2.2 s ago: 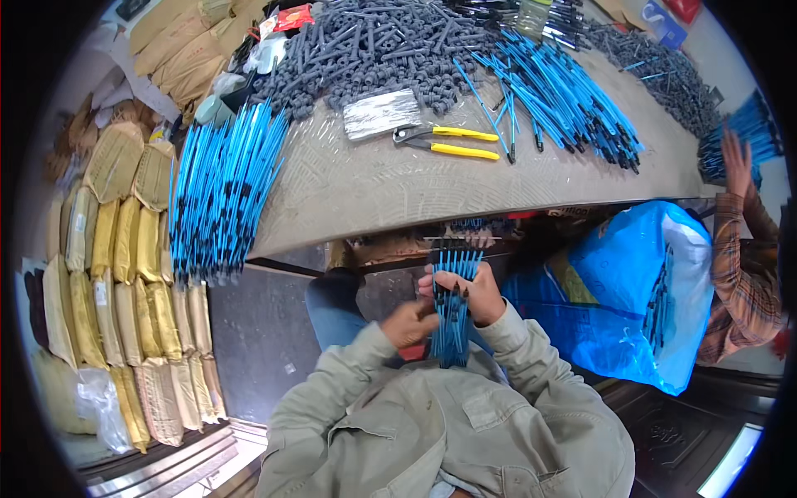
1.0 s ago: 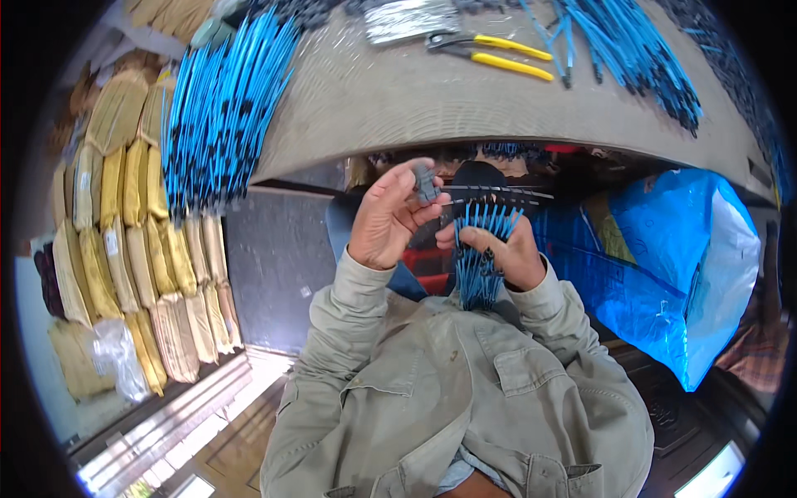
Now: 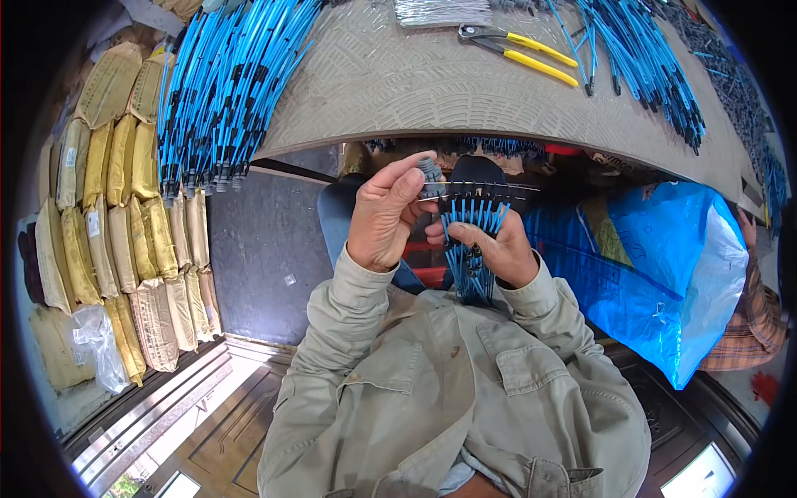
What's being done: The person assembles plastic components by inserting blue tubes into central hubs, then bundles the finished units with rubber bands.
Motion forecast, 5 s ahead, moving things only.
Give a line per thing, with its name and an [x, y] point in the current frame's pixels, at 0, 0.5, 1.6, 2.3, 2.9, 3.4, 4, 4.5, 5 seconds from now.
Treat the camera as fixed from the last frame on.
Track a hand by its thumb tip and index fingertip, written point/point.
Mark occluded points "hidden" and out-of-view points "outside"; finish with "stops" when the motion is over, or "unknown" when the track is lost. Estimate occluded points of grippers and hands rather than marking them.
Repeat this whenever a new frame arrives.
bundle of blue ribs threaded on wire: [471, 249] [478, 251] [480, 255] [476, 260] [483, 256] [479, 262] [485, 271] [478, 273] [478, 278]
gray slotted plastic hub: [430, 179] [440, 185] [452, 187] [441, 188] [449, 200] [443, 197] [448, 208] [436, 224] [443, 249]
left hand: [413, 171]/[426, 153] [446, 211]/[429, 167] [452, 216]/[440, 171] [447, 211]/[433, 173] [454, 221]/[443, 181] [444, 215]/[437, 181] [447, 228]/[442, 190] [424, 237]/[440, 203] [431, 266]/[453, 224]
right hand: [453, 229]/[439, 213] [460, 238]/[450, 224] [464, 235]/[459, 219] [461, 233]/[459, 210] [531, 210]/[526, 194] [464, 235]/[482, 184] [464, 248]/[474, 218] [457, 262]/[468, 241] [468, 273]/[473, 241]

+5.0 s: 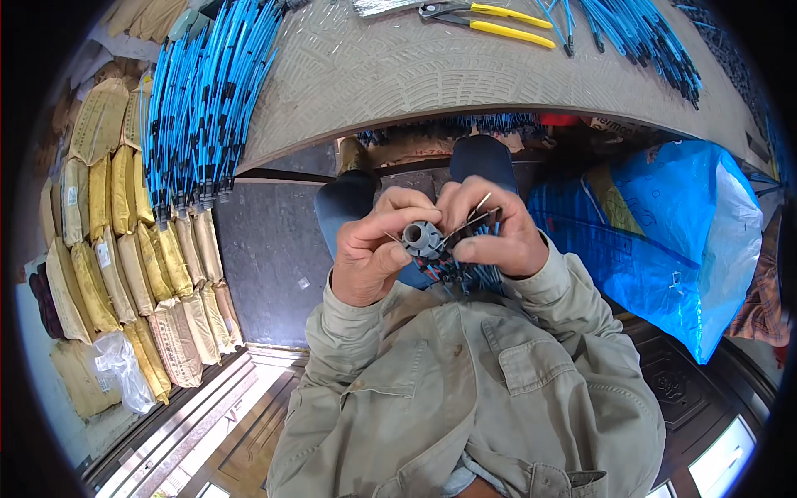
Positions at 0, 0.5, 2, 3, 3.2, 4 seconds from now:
bundle of blue ribs threaded on wire: [463, 265] [463, 266] [456, 266] [460, 252] [434, 279] [437, 280]
gray slotted plastic hub: [421, 238] [411, 243] [419, 266] [434, 271] [460, 278] [488, 288]
left hand: [407, 257]/[432, 211] [396, 261]/[418, 220] [395, 269]/[429, 246] [407, 291]/[440, 260] [439, 326]/[462, 270] [463, 334]/[482, 277]
right hand: [453, 261]/[455, 226] [439, 263]/[443, 237] [439, 303]/[446, 253] [454, 302]/[440, 264] [476, 302]/[460, 267] [503, 322]/[467, 281]

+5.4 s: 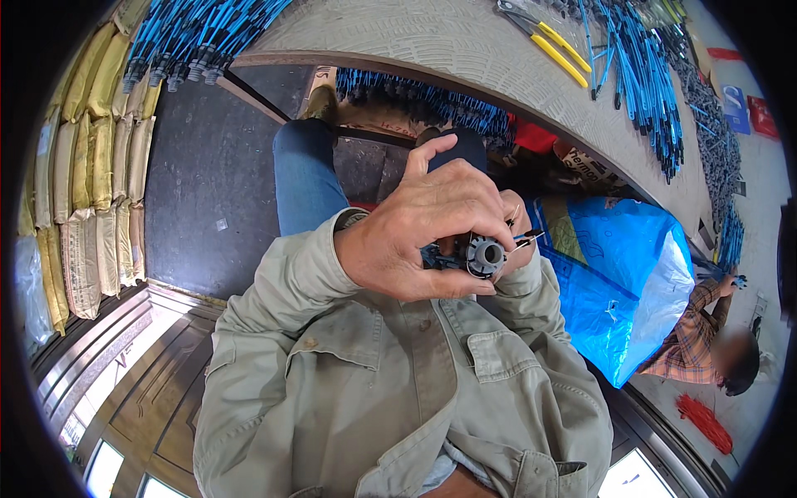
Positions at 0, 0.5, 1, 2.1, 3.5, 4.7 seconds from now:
bundle of blue ribs threaded on wire: [443, 255] [449, 264] [444, 252] [426, 249] [448, 184] [441, 160]
gray slotted plastic hub: [486, 255] [489, 252] [487, 252] [458, 252] [411, 150] [402, 117]
left hand: [480, 283]/[500, 248] [476, 271]/[510, 238] [478, 286]/[503, 238] [461, 287]/[484, 247] [411, 169]/[407, 125] [399, 133]/[393, 98]
right hand: [480, 291]/[458, 245] [489, 281]/[470, 226] unknown

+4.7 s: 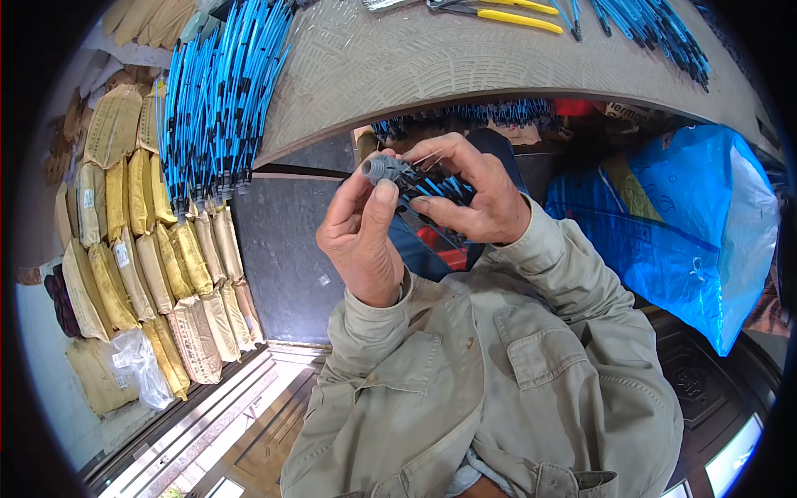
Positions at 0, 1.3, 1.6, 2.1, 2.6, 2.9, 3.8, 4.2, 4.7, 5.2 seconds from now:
bundle of blue ribs threaded on wire: [436, 190] [437, 200] [439, 208] [445, 206] [436, 213] [438, 216] [433, 219] [435, 218] [439, 216] [432, 216]
gray slotted plastic hub: [384, 171] [383, 183] [388, 186] [399, 191] [388, 201] [385, 200] [393, 206] [395, 212] [397, 230] [388, 219]
left hand: [385, 186]/[370, 157] [395, 197]/[375, 164] [396, 199]/[379, 164] [406, 206]/[393, 163] [398, 212]/[384, 174] [391, 212]/[383, 175] [410, 220]/[398, 181] [419, 227]/[401, 183] [406, 228]/[406, 198] [393, 216]/[401, 193]
right hand: [421, 208]/[413, 162] [426, 213]/[425, 181] [435, 206]/[432, 190] [435, 207]/[430, 185] [438, 226]/[442, 193] [445, 207]/[425, 179] [462, 221]/[426, 202] [461, 229]/[427, 202] [450, 239]/[430, 224] [446, 234]/[440, 218]

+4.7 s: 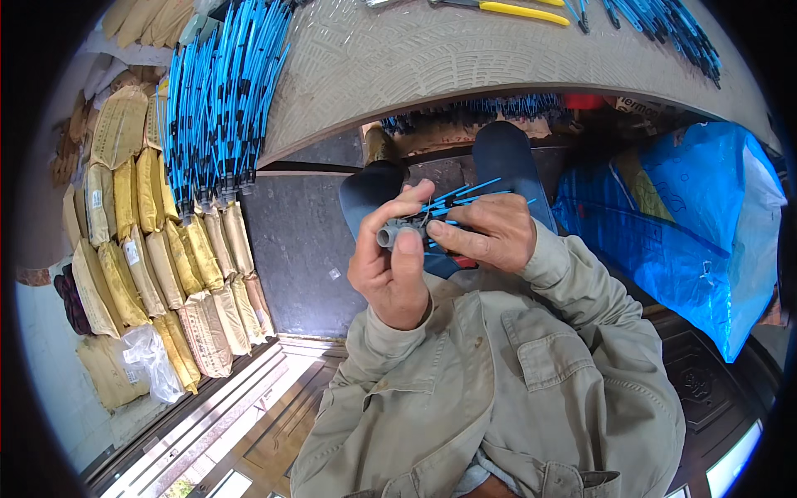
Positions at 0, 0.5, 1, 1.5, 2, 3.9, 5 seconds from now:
bundle of blue ribs threaded on wire: [442, 218] [435, 217] [437, 221] [448, 214] [452, 215] [442, 239] [480, 245]
gray slotted plastic hub: [398, 233] [390, 222] [393, 221] [405, 222] [410, 217] [398, 243] [458, 257]
left hand: [408, 232]/[408, 200] [395, 218]/[403, 194] [406, 214]/[401, 190] [421, 216]/[413, 192] [429, 210]/[417, 189] [423, 257]/[415, 213] [491, 237]/[471, 227]
right hand: [454, 240]/[432, 227] [451, 234]/[443, 220] [448, 215]/[452, 204] [461, 210]/[462, 198] [467, 206]/[468, 197] [448, 239]/[451, 223] [495, 246]/[510, 237]

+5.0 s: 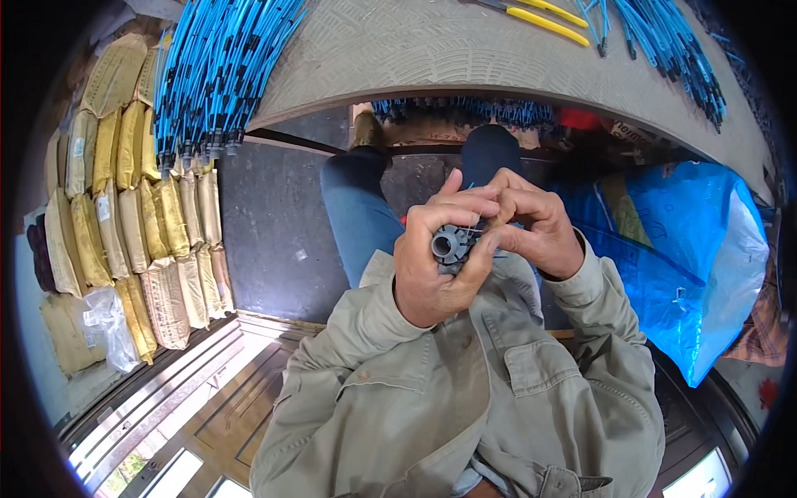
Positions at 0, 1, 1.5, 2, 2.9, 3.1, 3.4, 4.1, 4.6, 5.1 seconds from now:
bundle of blue ribs threaded on wire: [471, 237] [323, 229] [310, 230] [318, 233] [335, 274] [328, 269] [322, 253] [357, 263] [338, 250] [325, 245]
gray slotted plastic hub: [450, 245] [319, 212] [307, 214] [317, 217] [357, 266] [347, 269] [329, 261] [333, 251] [322, 242] [312, 235]
yellow-handled pliers: [523, 10] [517, 7] [351, 141] [352, 149] [413, 256] [389, 283] [396, 254] [403, 252] [404, 233] [369, 196]
left hand: [485, 230]/[468, 216] [342, 206]/[325, 194] [334, 203]/[312, 192] [340, 209]/[314, 194] [379, 265]/[362, 231] [382, 314]/[369, 243] [375, 308]/[358, 233] [366, 298]/[361, 219] [368, 285]/[352, 216] [370, 258]/[331, 193]
right hand: [484, 240]/[499, 234] [552, 28]/[573, 26] [427, 117]/[402, 110] [402, 104]/[373, 104] [484, 263]/[503, 252] [483, 278]/[455, 298] [484, 314]/[441, 240] [490, 280]/[438, 225] [486, 252]/[447, 225] [470, 159]/[414, 128]

